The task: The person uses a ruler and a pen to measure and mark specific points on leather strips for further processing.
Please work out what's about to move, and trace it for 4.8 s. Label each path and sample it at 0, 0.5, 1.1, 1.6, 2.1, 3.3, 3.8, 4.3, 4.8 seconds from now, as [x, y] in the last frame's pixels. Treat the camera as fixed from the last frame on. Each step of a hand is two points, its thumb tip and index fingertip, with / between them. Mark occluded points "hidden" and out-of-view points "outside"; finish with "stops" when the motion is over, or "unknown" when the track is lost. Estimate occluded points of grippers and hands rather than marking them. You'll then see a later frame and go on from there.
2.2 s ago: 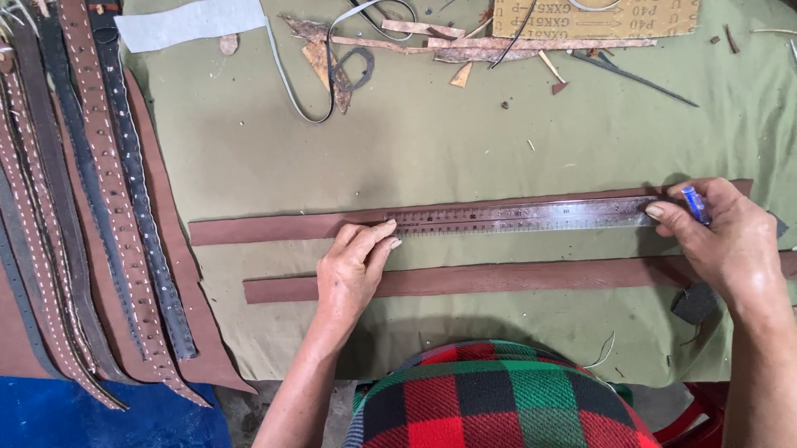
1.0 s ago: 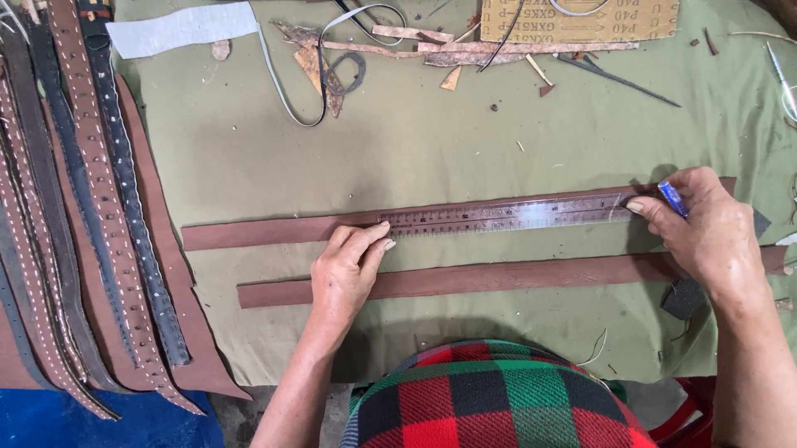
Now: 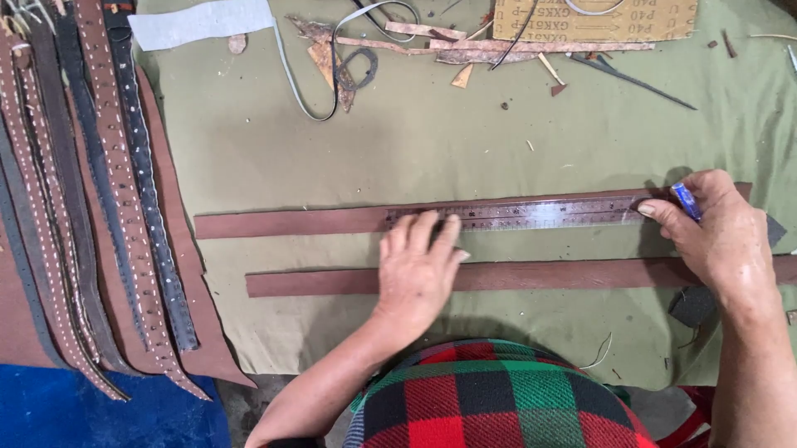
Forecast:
blue and silver pen: [687, 203] [689, 204] [711, 194] [454, 197] [425, 200] [498, 193] [557, 186] [609, 180] [664, 175]
left hand: [466, 256]/[454, 217] [508, 271]/[495, 219] [503, 269]/[497, 218] [499, 269]/[492, 229] [497, 271]/[483, 241] [497, 272]/[494, 225] stops
right hand: [645, 201]/[684, 194] [644, 202]/[683, 196] [665, 181]/[663, 187] [445, 190]/[444, 187] [410, 194]/[412, 194] [476, 189]/[484, 188] [538, 184]/[546, 186] [590, 175]/[599, 181] [643, 167]/[656, 172]

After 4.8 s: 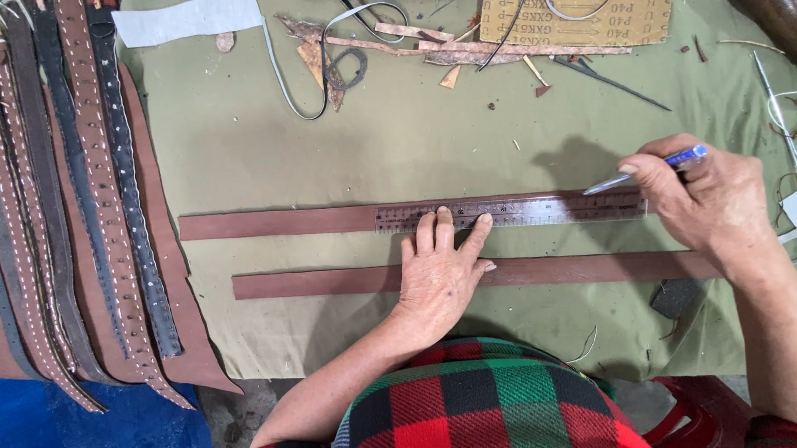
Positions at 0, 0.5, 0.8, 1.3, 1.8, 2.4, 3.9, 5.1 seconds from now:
clear plastic ruler: [512, 213] [511, 212] [513, 211] [503, 217] [523, 234] [522, 241] [532, 227] [530, 226]
blue and silver pen: [645, 171] [692, 167] [690, 192] [650, 215] [689, 245] [672, 249] [687, 229] [679, 227]
brown leather strip: [455, 212] [455, 212] [455, 212] [453, 210] [463, 210] [333, 217] [320, 216] [320, 216]
left hand: [492, 264]/[484, 216] [492, 263]/[484, 216] [492, 263]/[484, 218] [363, 226]/[358, 195] [340, 237]/[339, 223] [307, 224]/[305, 187] [418, 235]/[415, 211] [415, 235]/[415, 217]
right hand: [625, 162]/[637, 168] [672, 149]/[682, 163] [656, 200]/[672, 184] [632, 230]/[649, 212] [653, 249]/[646, 239] [640, 257]/[632, 242] [646, 228]/[663, 219] [642, 224]/[672, 213]

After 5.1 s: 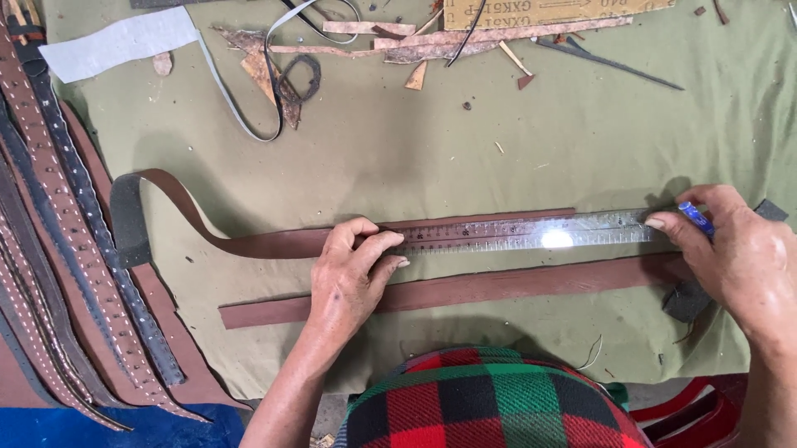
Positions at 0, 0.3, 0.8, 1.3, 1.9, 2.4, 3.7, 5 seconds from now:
blue and silver pen: [699, 220] [697, 218] [699, 209] [702, 208] [704, 204] [708, 207] [501, 226] [652, 191]
left hand: [399, 256]/[396, 239] [399, 257]/[397, 239] [401, 255]/[398, 238] [405, 256]/[405, 236] [495, 293]/[485, 244] [502, 291]/[492, 239] stops
right hand: [656, 219]/[691, 202] [654, 219]/[694, 203] [650, 217]/[702, 197] [653, 217]/[705, 202] [650, 214]/[704, 201] [659, 207]/[695, 196] [469, 222]/[485, 220] [612, 188]/[637, 183]

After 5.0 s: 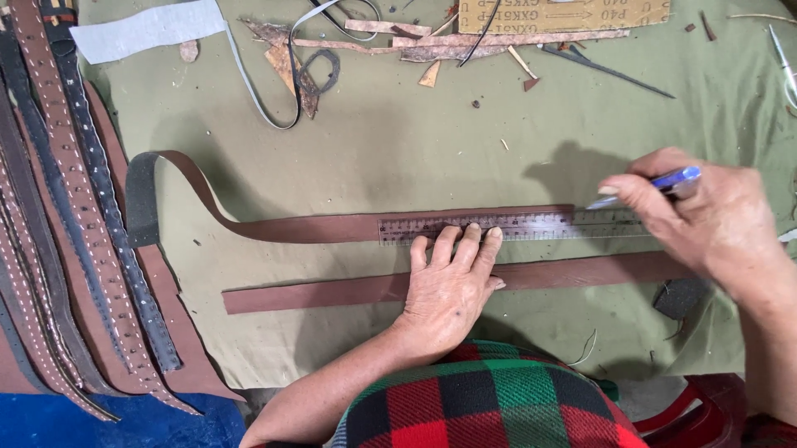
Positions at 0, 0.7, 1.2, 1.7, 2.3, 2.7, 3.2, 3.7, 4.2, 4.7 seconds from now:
clear plastic ruler: [526, 227] [514, 234] [548, 227] [540, 225] [461, 162] [468, 168] [506, 148] [531, 136] [508, 138] [546, 166]
blue and silver pen: [645, 189] [542, 110] [534, 84] [518, 93] [484, 76] [428, 171] [439, 139] [471, 110] [516, 100] [522, 108]
brown leather strip: [303, 230] [303, 230] [303, 230] [303, 230] [303, 230] [303, 230] [303, 230] [294, 186] [329, 46] [313, 43]
left hand: [499, 280]/[494, 231] [485, 231]/[478, 198] [428, 230]/[423, 201] [435, 245]/[429, 206] [385, 137]/[386, 114] [371, 90]/[364, 74] [365, 89]/[360, 77] [393, 118]/[403, 130] [350, 36]/[370, 32] [328, 32]/[353, 31]
right hand: [608, 184]/[631, 182] [490, 99]/[501, 75] [465, 80]/[481, 71] [457, 85]/[471, 75] [457, 65]/[482, 53] [402, 177]/[407, 135] [422, 145]/[428, 116] [448, 99]/[467, 102] [460, 112]/[484, 75] [499, 118]/[521, 114]

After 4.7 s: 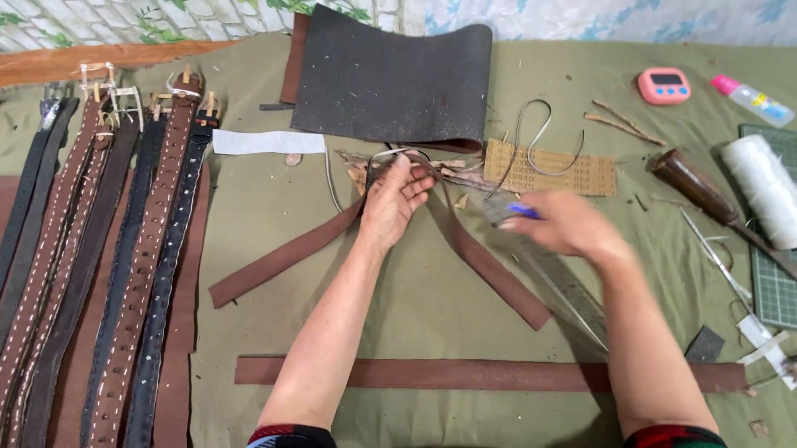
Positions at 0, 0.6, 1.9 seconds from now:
clear plastic ruler: [548, 268] [663, 229] [655, 220]
blue and silver pen: [536, 215] [603, 184] [734, 287]
right hand: [513, 230]/[527, 231] [581, 180]/[590, 169] [646, 214]/[650, 201]

